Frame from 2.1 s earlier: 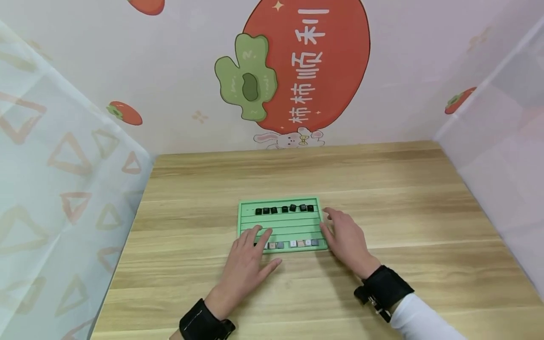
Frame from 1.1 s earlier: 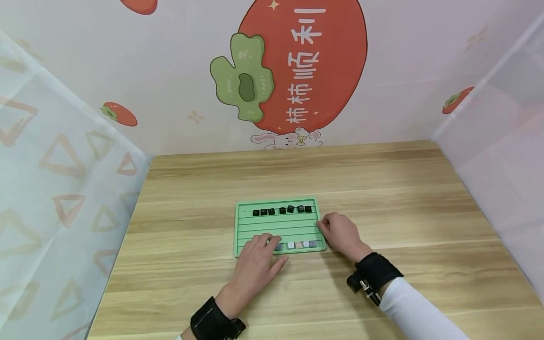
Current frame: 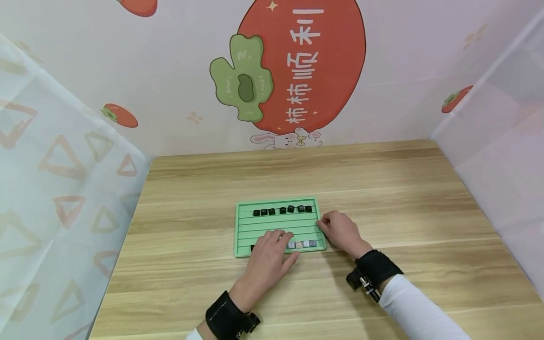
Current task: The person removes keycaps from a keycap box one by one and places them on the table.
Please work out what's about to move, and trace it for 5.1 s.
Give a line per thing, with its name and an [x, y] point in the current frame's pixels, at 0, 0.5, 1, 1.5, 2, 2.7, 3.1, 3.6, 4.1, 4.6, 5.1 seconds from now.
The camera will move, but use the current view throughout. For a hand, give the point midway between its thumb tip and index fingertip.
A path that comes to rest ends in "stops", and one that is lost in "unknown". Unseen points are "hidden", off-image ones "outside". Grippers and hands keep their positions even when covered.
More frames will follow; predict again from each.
left hand: [292, 245] [302, 244] [308, 245] [312, 243] [314, 242] [313, 243] [314, 242] [317, 242] [318, 246] [316, 259] [316, 264]

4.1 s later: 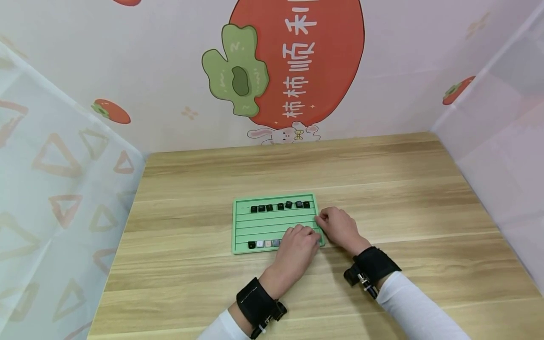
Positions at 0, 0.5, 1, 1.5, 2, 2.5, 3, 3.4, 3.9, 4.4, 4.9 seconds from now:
left hand: [316, 243] [314, 256] [314, 261] [317, 261] [317, 261] [317, 258] [314, 249] [307, 242] stops

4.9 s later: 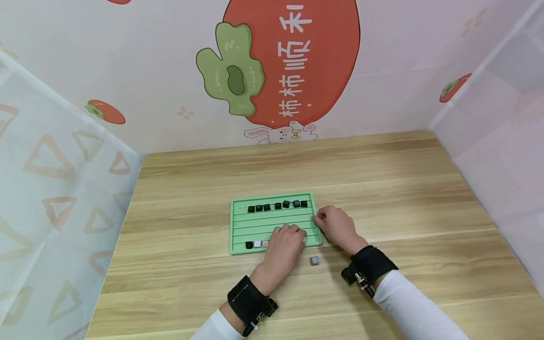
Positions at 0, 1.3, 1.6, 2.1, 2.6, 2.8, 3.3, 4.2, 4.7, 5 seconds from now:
white keycap: [304, 239] [305, 238] [306, 238] [306, 239] [305, 243] [304, 244] [305, 249] [306, 255] [307, 259] [307, 259]
left hand: [302, 241] [302, 239] [303, 238] [304, 240] [301, 243] [301, 246] [302, 250] [302, 257] [303, 261] [303, 262]

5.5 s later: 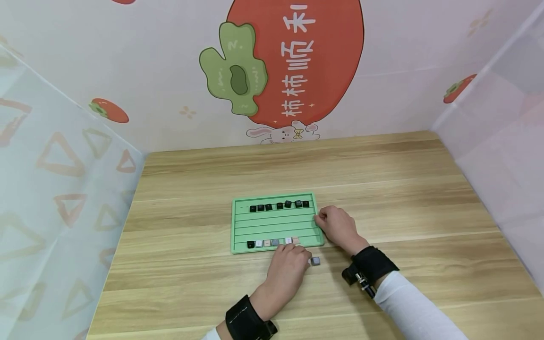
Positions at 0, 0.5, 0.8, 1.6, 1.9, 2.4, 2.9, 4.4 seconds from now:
left hand: [306, 264] [306, 264] [305, 261] [301, 251] [296, 244] stops

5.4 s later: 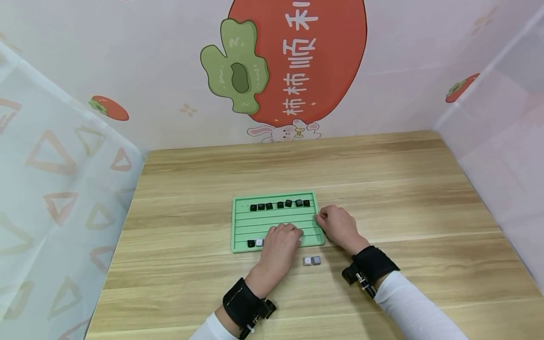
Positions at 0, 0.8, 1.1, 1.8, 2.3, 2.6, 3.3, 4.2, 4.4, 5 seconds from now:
left hand: [298, 240] [298, 243] [299, 243] [298, 246] [299, 253] [300, 257] [300, 263] [302, 262] [301, 262] [300, 255]

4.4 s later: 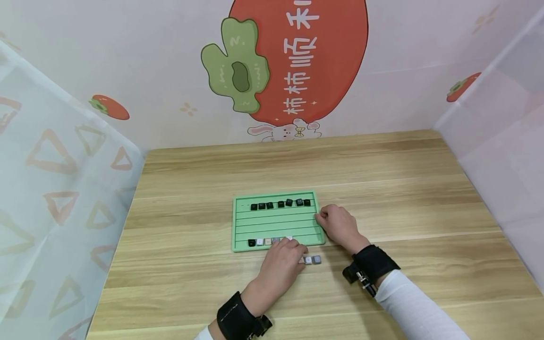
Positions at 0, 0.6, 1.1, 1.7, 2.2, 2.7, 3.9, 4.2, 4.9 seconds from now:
left hand: [302, 261] [301, 255] [296, 247] [292, 240] [290, 240] [290, 241] [287, 240] [287, 242] [289, 247]

